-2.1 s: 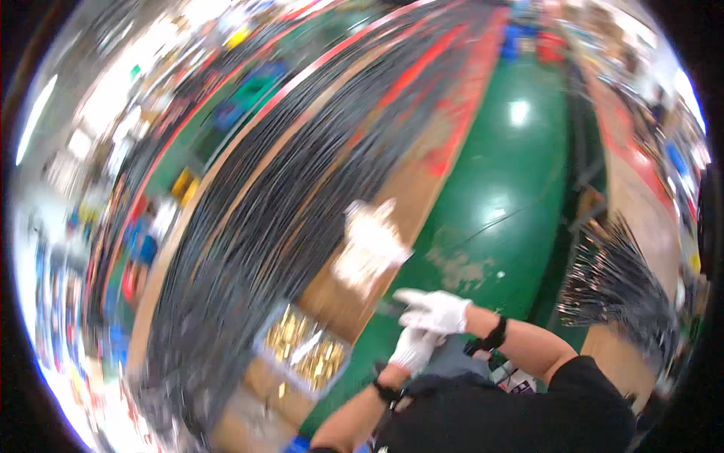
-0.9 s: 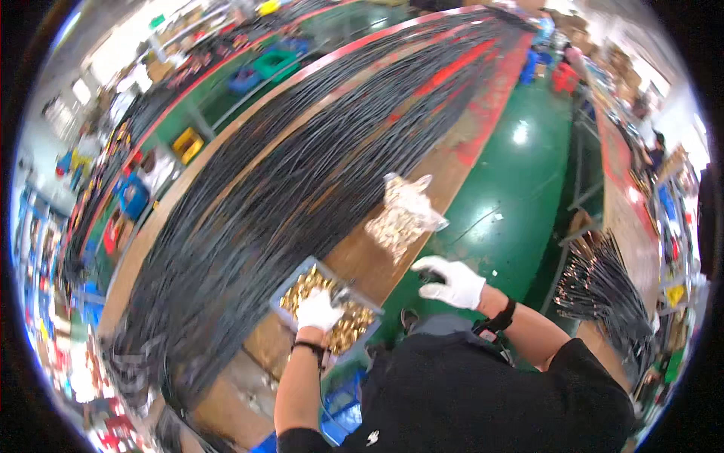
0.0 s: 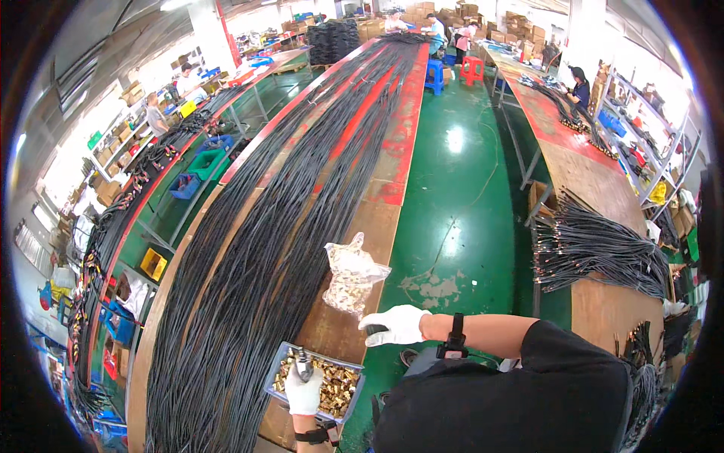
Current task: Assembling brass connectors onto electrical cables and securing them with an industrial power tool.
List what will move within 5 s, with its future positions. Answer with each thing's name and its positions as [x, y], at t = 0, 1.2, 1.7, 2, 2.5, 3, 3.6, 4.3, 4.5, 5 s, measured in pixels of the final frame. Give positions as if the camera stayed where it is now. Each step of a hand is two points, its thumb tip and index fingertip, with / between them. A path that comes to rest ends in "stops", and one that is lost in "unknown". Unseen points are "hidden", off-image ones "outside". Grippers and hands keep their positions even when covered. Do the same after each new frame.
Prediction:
silver pneumatic screwdriver: [302, 365] [344, 377] [338, 381] [320, 374] [317, 369] stops
yellowish air hose with green and black coupler: [374, 328] [391, 337] [393, 336] [399, 338] [405, 338] [406, 339] [410, 338] [408, 341] [413, 340] [407, 343]
left hand: [318, 368]/[310, 366] [353, 383]/[341, 385] [348, 387]/[335, 388] [329, 381]/[317, 385] [326, 379]/[311, 378] [330, 375]/[311, 372] [328, 370]/[312, 364] [328, 374]/[310, 370] [330, 374]/[314, 371] [327, 377]/[307, 372]
right hand: [367, 341]/[365, 328] [381, 349]/[382, 340] [384, 346]/[387, 337] [390, 347]/[392, 337] [396, 350]/[398, 338] [397, 350]/[398, 338] [401, 350]/[402, 339] [399, 351]/[400, 341] [404, 351]/[405, 339] [398, 354]/[399, 343]

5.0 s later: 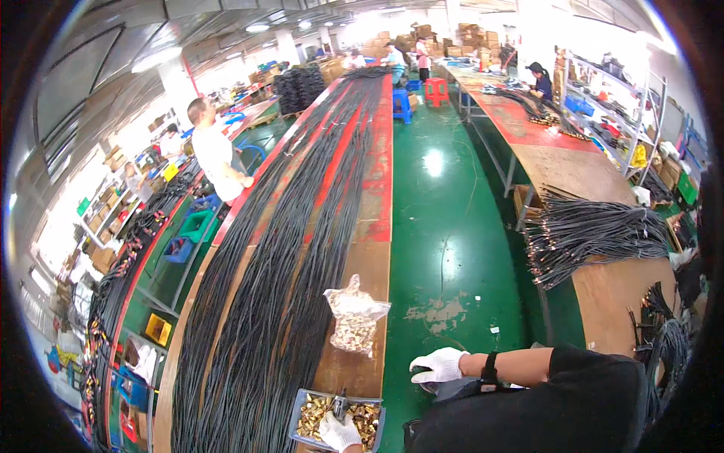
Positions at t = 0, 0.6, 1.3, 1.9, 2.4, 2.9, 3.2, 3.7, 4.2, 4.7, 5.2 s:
silver pneumatic screwdriver: [340, 407] [339, 407] [340, 406] [325, 399] [345, 403] [370, 410] [382, 414] [392, 415] [400, 419] [382, 389] [370, 382]
yellowish air hose with green and black coupler: [421, 369] [424, 366] [423, 366] [425, 355] [399, 363] [395, 365] [395, 394] [397, 399] [399, 407] [371, 367] [344, 350]
left hand: [349, 415]/[330, 413] [349, 413]/[329, 411] [347, 411]/[331, 408] [338, 405]/[313, 395] [358, 407]/[346, 407] [376, 417]/[363, 411] [386, 423]/[372, 416] [397, 426]/[385, 422] [405, 427]/[392, 427] [387, 401]/[377, 400] outside
right hand: [414, 381]/[413, 370] [416, 377]/[416, 367] [416, 377]/[414, 367] [417, 366]/[413, 356] [391, 376]/[390, 365] [395, 377]/[395, 364] [401, 394]/[401, 381] [409, 404]/[406, 388] [410, 419]/[408, 405] [387, 400]/[378, 398] [352, 371]/[349, 372]

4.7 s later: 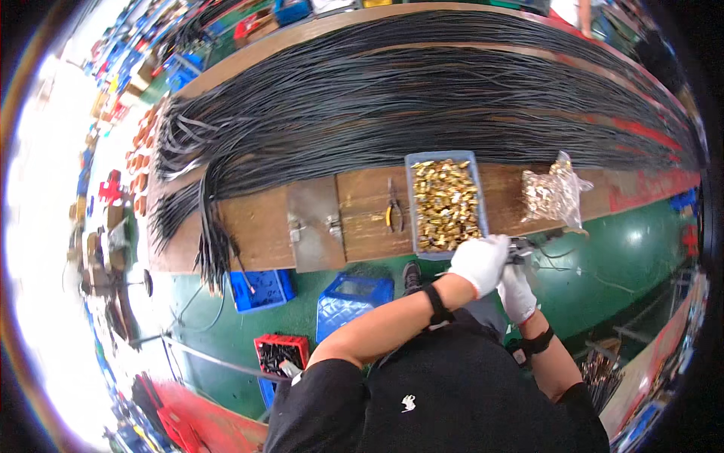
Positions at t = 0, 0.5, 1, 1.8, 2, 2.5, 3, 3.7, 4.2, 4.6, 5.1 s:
silver pneumatic screwdriver: [515, 251] [503, 231] [454, 232] [452, 206] [450, 205] [448, 203] [447, 216] stops
yellowish air hose with green and black coupler: [547, 237] [536, 193] [476, 202] hidden hidden hidden [470, 180] stops
black cable with plug sleeve and copper tip: [235, 249] [235, 249] [227, 252] hidden hidden hidden hidden hidden hidden [241, 222] [217, 238]
blue plastic stool: [353, 304] [353, 304] [353, 304] [353, 304] [353, 304] [353, 304] [353, 304] [354, 312] [370, 277] hidden hidden
left hand: [499, 260]/[497, 248] [421, 276]/[421, 259] [262, 306]/[259, 297] [245, 269]/[246, 263] [251, 243]/[250, 237] [262, 224]/[260, 219] [272, 230]/[269, 227] [274, 224]/[267, 224] [274, 227]/[270, 223] [273, 223]/[271, 216] [237, 252]/[242, 241]
right hand: [503, 260]/[493, 246] [509, 208]/[507, 204] [460, 206]/[458, 213] [439, 211]/[457, 214] [436, 208]/[458, 209] [430, 212]/[462, 205] [422, 297]/[425, 301] [325, 310]/[329, 306] [355, 281]/[358, 274] [340, 282]/[344, 275] [491, 302]/[499, 295]

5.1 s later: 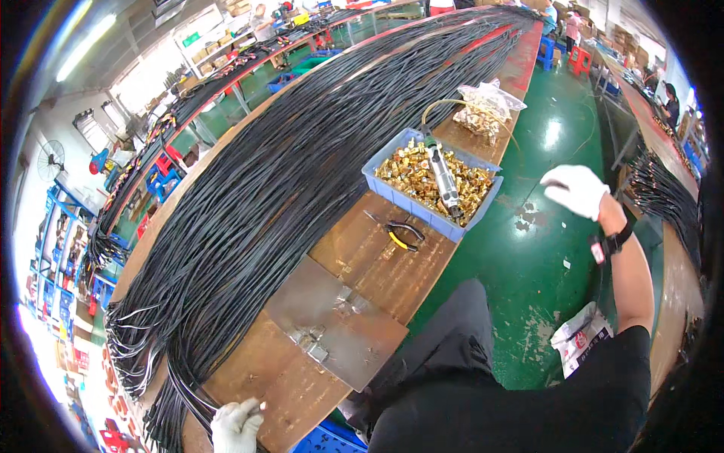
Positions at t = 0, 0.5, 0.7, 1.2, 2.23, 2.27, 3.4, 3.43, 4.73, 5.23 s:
black cable with plug sleeve and copper tip: [219, 414] [217, 391] hidden hidden [244, 390] stops
brass connector: hidden hidden hidden hidden [324, 327] [325, 329] hidden hidden [300, 341] [300, 341]
left hand: [258, 417]/[255, 401] [259, 371]/[251, 355] [268, 369]/[262, 357] [273, 350]/[268, 336] [294, 367]/[288, 347] [293, 366]/[287, 346] [296, 376]/[298, 362] [296, 378]/[299, 363] [291, 370]/[287, 347] [291, 371]/[288, 346]
right hand: [550, 191]/[547, 182] [446, 130]/[440, 119] [402, 175]/[404, 176] [403, 169]/[400, 169] [329, 318]/[320, 317] [328, 322]/[320, 323] [322, 366]/[330, 359] [323, 367]/[331, 359] [306, 330]/[294, 331] [306, 333]/[295, 334]

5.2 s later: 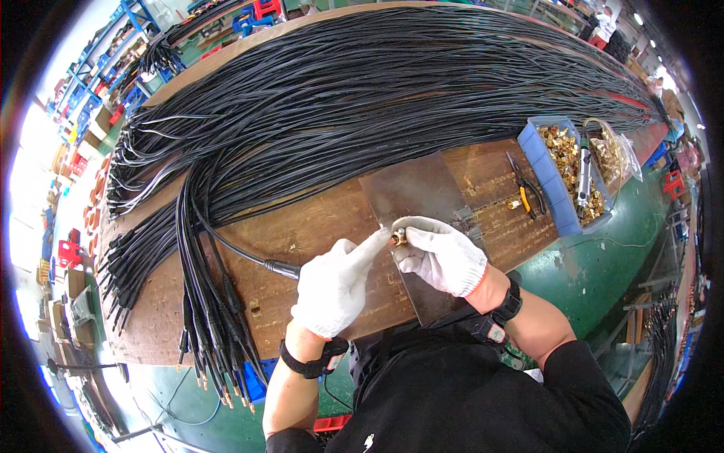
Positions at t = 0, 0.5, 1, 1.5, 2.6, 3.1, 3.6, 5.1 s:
silver pneumatic screwdriver: [584, 177] [584, 177] [584, 177] [584, 177] [584, 177] [575, 165] [599, 171] [415, 197]
yellowish air hose with green and black coupler: [584, 139] [584, 139] [584, 139] [584, 139] hidden hidden [642, 166] [452, 127]
black cable with plug sleeve and copper tip: [284, 268] [285, 269] [285, 270] [290, 264] [301, 257] stops
brass connector: [399, 237] [404, 236] [394, 236] [391, 236] hidden [384, 240] [397, 237] [397, 240]
left hand: [363, 265]/[382, 235] [364, 268]/[387, 232] [366, 266]/[382, 236] [376, 252]/[377, 240] [382, 254]/[382, 243] [369, 253]/[367, 243] [381, 249]/[380, 243] [382, 253]/[380, 246]
right hand: [414, 231]/[398, 226] [417, 230]/[404, 224] [402, 236]/[394, 234] [400, 235]/[394, 227] [404, 238]/[403, 232] [564, 172]/[580, 167] [597, 150]/[594, 158] [390, 227]/[382, 201]

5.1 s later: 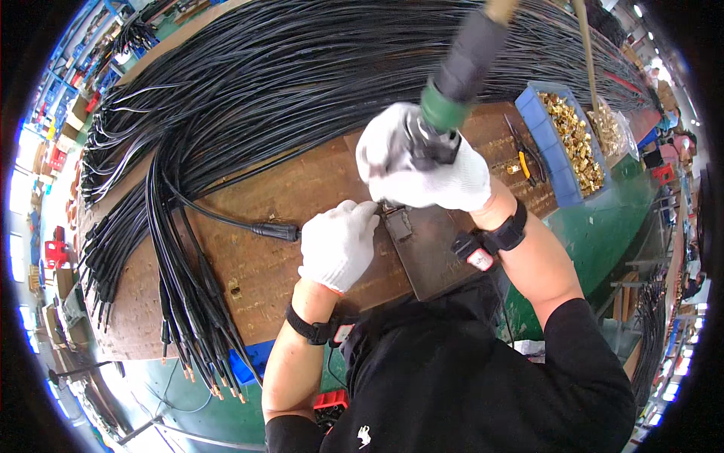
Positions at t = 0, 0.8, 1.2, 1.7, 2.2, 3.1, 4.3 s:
silver pneumatic screwdriver: [415, 153] [407, 163] [421, 156] [514, 132] [634, 178] [576, 134] [598, 148]
yellowish air hose with green and black coupler: [462, 70] [425, 89] [445, 85] [515, 53] [660, 152] [595, 111] [608, 117]
black cable with plug sleeve and copper tip: [277, 231] [276, 231] [273, 232] [260, 240] [345, 209] [345, 197] [264, 233]
brass connector: [387, 206] hidden hidden [361, 210] [368, 201] [362, 186] [371, 175]
left hand: [371, 221]/[369, 214] [369, 221]/[365, 220] [364, 219]/[364, 208] [351, 221]/[344, 211] [360, 210]/[350, 198] [356, 200]/[354, 184] [363, 193]/[350, 176]
right hand: [384, 190]/[374, 160] [366, 204]/[366, 173] [372, 182]/[370, 161] [423, 117]/[434, 107] [602, 131]/[595, 128] [569, 105]/[565, 116] [372, 187]/[364, 176]

